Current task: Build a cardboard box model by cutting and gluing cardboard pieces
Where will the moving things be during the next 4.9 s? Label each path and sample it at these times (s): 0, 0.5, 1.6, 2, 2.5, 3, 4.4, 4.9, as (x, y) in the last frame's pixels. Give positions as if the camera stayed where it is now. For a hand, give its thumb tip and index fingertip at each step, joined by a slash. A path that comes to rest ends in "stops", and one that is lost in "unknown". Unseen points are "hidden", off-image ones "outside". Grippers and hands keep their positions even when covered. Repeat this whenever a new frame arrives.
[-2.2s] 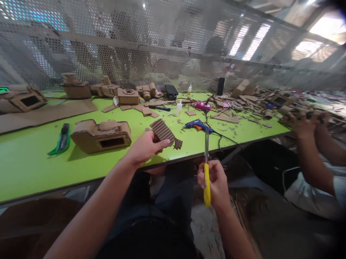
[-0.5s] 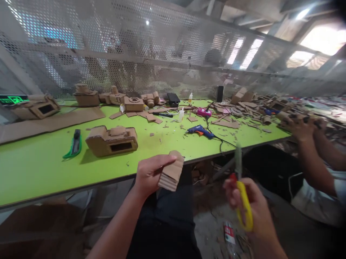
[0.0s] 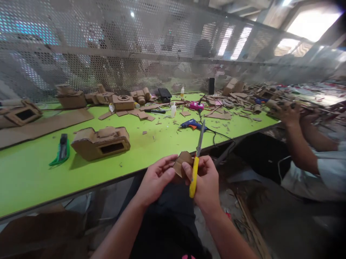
yellow-handled scissors: (197, 160) (192, 191) (175, 165) (178, 169) (177, 168) (177, 164) (180, 148) (189, 161)
small brown cardboard piece: (183, 165) (164, 158) (157, 140) (159, 142) (164, 146) (179, 133) (166, 155) (161, 157)
ridged cardboard offcut: hidden hidden hidden hidden hidden (150, 149) (143, 143) (143, 143)
left hand: (177, 168)/(181, 159) (164, 157)/(163, 155) (158, 138)/(152, 139) (158, 140)/(152, 142) (162, 145)/(156, 147) (153, 144)/(150, 144) (169, 157)/(167, 161) (161, 157)/(160, 164)
right hand: (180, 165)/(197, 167) (183, 202)/(192, 190) (166, 171)/(181, 169) (168, 172)/(180, 172) (168, 169)/(179, 172) (169, 164)/(181, 168) (168, 154)/(184, 157) (179, 164)/(186, 163)

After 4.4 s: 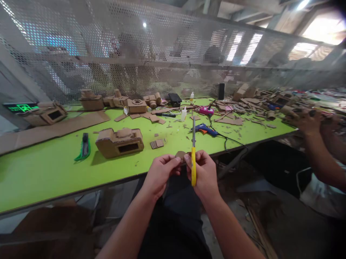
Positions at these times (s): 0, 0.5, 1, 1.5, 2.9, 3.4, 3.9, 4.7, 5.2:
yellow-handled scissors: (194, 151) (202, 164) (191, 163) (195, 164) (192, 184) (192, 183) (190, 184) stops
small brown cardboard piece: (181, 157) (177, 159) (179, 159) (175, 157) (172, 156) stops
left hand: (184, 159)/(181, 163) (176, 159)/(174, 165) (180, 156)/(177, 160) (180, 156)/(178, 161) (174, 153)/(174, 159) (174, 153)/(172, 147) (176, 154)/(170, 150) (177, 153)/(169, 152) (177, 155)/(170, 153)
right hand: (183, 156)/(197, 160) (193, 166)/(199, 166) (180, 166)/(192, 169) (184, 168)/(195, 171) (185, 188)/(200, 191) (183, 189)/(198, 187) (182, 188)/(197, 189) (183, 190)/(197, 190) (183, 191)/(197, 190)

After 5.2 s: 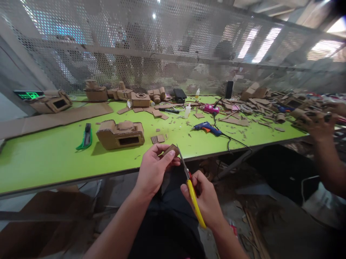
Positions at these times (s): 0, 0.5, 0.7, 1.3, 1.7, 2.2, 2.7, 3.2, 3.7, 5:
small brown cardboard piece: (172, 151) (172, 151) (172, 151) (171, 150) (171, 150) (172, 150) (169, 148) (170, 148) (171, 149) (165, 145)
left hand: (177, 152)/(170, 149) (177, 151)/(170, 149) (177, 151)/(170, 148) (174, 151)/(169, 145) (175, 151)/(170, 145) (178, 151)/(171, 147) (175, 148)/(169, 141) (175, 151)/(169, 138) (176, 151)/(169, 138) (169, 149)/(164, 140)
right hand: (181, 188)/(195, 188) (181, 188)/(196, 189) (181, 188)/(196, 188) (186, 186)/(200, 187) (181, 191)/(196, 189) (183, 187)/(198, 190) (181, 190)/(197, 190) (180, 188)/(196, 189) (181, 185)/(195, 189) (182, 195)/(196, 192)

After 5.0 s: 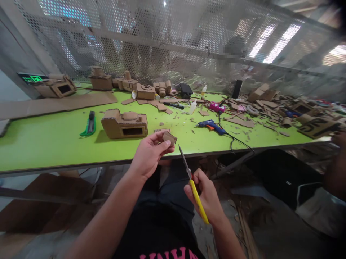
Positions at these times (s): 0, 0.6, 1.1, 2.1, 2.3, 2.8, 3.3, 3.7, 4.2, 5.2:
yellow-handled scissors: (192, 182) (190, 180) (190, 180) (193, 179) (192, 179) (193, 179) (197, 181) (194, 180) (195, 180) (200, 176)
small brown cardboard piece: (170, 138) (173, 140) (173, 141) (176, 144) (176, 143) (176, 143) (175, 139) (176, 139) (176, 138) (187, 139)
left hand: (174, 142)/(169, 133) (176, 143)/(167, 136) (176, 144)/(167, 137) (180, 147)/(172, 139) (179, 147)/(172, 139) (179, 147)/(175, 139) (177, 141)/(174, 132) (179, 143)/(175, 132) (179, 142)/(170, 134) (190, 142)/(183, 135)
right hand: (182, 189)/(196, 186) (181, 185)/(197, 187) (181, 184)/(196, 186) (183, 183)/(198, 185) (183, 183)/(198, 185) (184, 183)/(200, 186) (187, 186)/(203, 186) (185, 185)/(200, 185) (186, 185)/(201, 185) (192, 177)/(204, 181)

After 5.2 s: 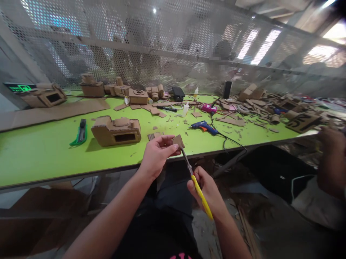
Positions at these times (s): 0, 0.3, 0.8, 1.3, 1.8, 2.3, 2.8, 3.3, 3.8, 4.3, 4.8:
yellow-handled scissors: (194, 178) (197, 174) (198, 174) (200, 174) (202, 175) (203, 176) (201, 176) (201, 176) (200, 178) (202, 177) (204, 176)
small brown cardboard piece: (178, 142) (183, 137) (185, 138) (187, 138) (190, 139) (190, 139) (189, 140) (189, 140) (181, 134) (190, 139) (193, 143)
left hand: (182, 145)/(175, 138) (187, 140)/(179, 134) (189, 142)/(182, 136) (192, 142)/(185, 136) (192, 144)/(189, 136) (193, 143)/(188, 136) (192, 143)/(186, 137) (192, 145)/(187, 139) (184, 138)/(176, 133) (193, 143)/(185, 137) (196, 147)/(191, 140)
right hand: (186, 180)/(199, 183) (189, 174)/(198, 178) (189, 175)/(200, 181) (192, 175)/(202, 181) (194, 178)/(207, 182) (195, 176)/(205, 181) (192, 179)/(205, 182) (192, 179)/(206, 181) (191, 181)/(205, 183) (193, 180)/(207, 182) (198, 177)/(208, 182)

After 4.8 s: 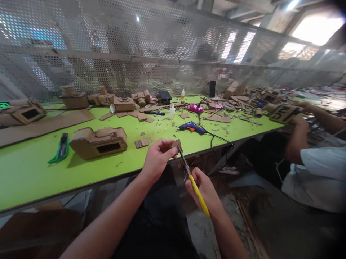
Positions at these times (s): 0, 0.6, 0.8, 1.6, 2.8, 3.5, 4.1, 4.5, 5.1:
small brown cardboard piece: (177, 145) (176, 146) (176, 145) (178, 141) (179, 147) (179, 146) (182, 148) (183, 149) (178, 151)
left hand: (179, 149)/(175, 143) (180, 151)/(177, 145) (179, 150)/(177, 144) (180, 145)/(176, 138) (180, 151)/(168, 145) (175, 151)/(168, 143) (181, 150)/(170, 146) (182, 151)/(168, 147) (176, 153)/(164, 145)

